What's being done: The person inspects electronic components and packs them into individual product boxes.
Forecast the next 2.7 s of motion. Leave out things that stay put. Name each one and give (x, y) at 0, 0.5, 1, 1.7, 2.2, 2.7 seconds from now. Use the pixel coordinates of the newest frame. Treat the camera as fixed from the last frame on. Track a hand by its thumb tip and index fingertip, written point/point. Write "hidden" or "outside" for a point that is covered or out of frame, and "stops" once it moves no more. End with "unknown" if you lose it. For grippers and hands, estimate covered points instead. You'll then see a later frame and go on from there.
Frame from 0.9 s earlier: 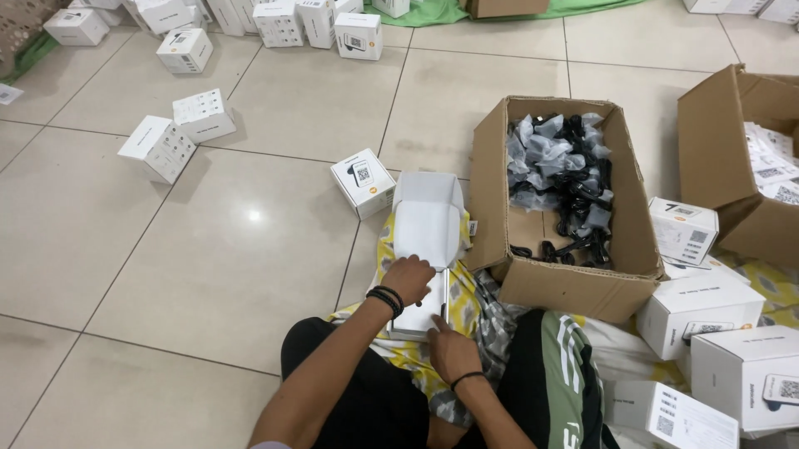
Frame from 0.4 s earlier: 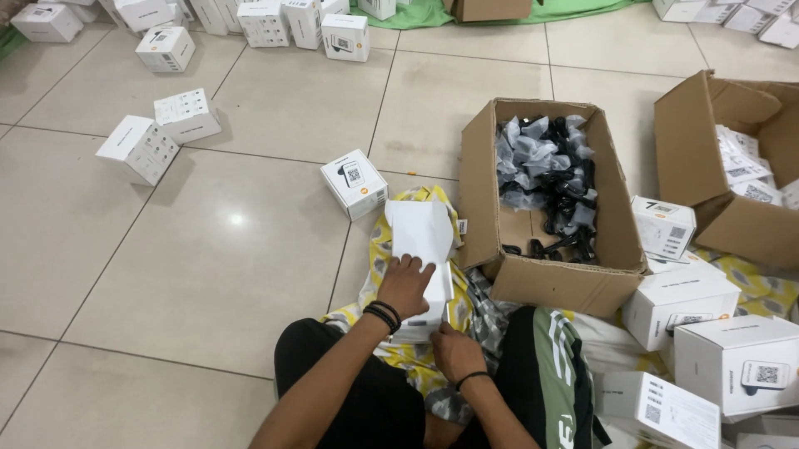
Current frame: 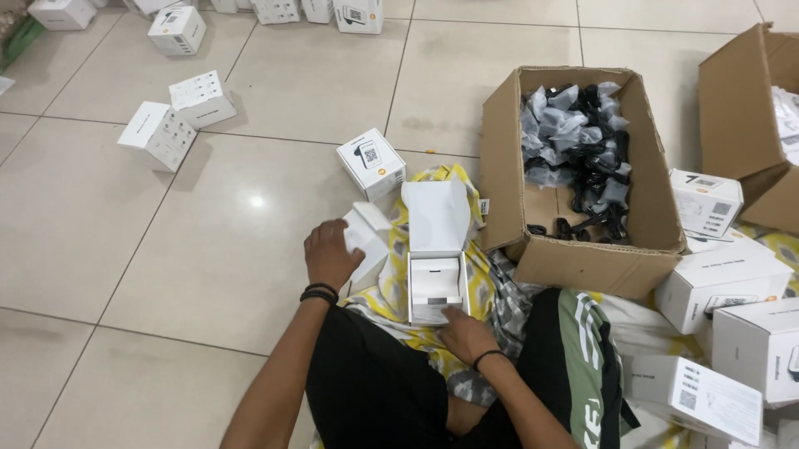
white folded cardboard insert: (363, 243) (357, 260) stops
component in translucent plastic bag: hidden hidden hidden (573, 178) (393, 277) (414, 295)
coiled black cable: hidden hidden (589, 208) (603, 202) (454, 252) hidden
left hand: (358, 251)/(346, 224) (416, 253)/(418, 237) (549, 194)/(548, 186) (571, 181)/(559, 163) (406, 278)/(403, 274) (416, 280)/(412, 288)
right hand: (440, 332)/(444, 309) (595, 196)/(591, 191) (596, 215)/(595, 209) (605, 207)/(610, 198) (468, 258)/(465, 244) (424, 316)/(421, 301)

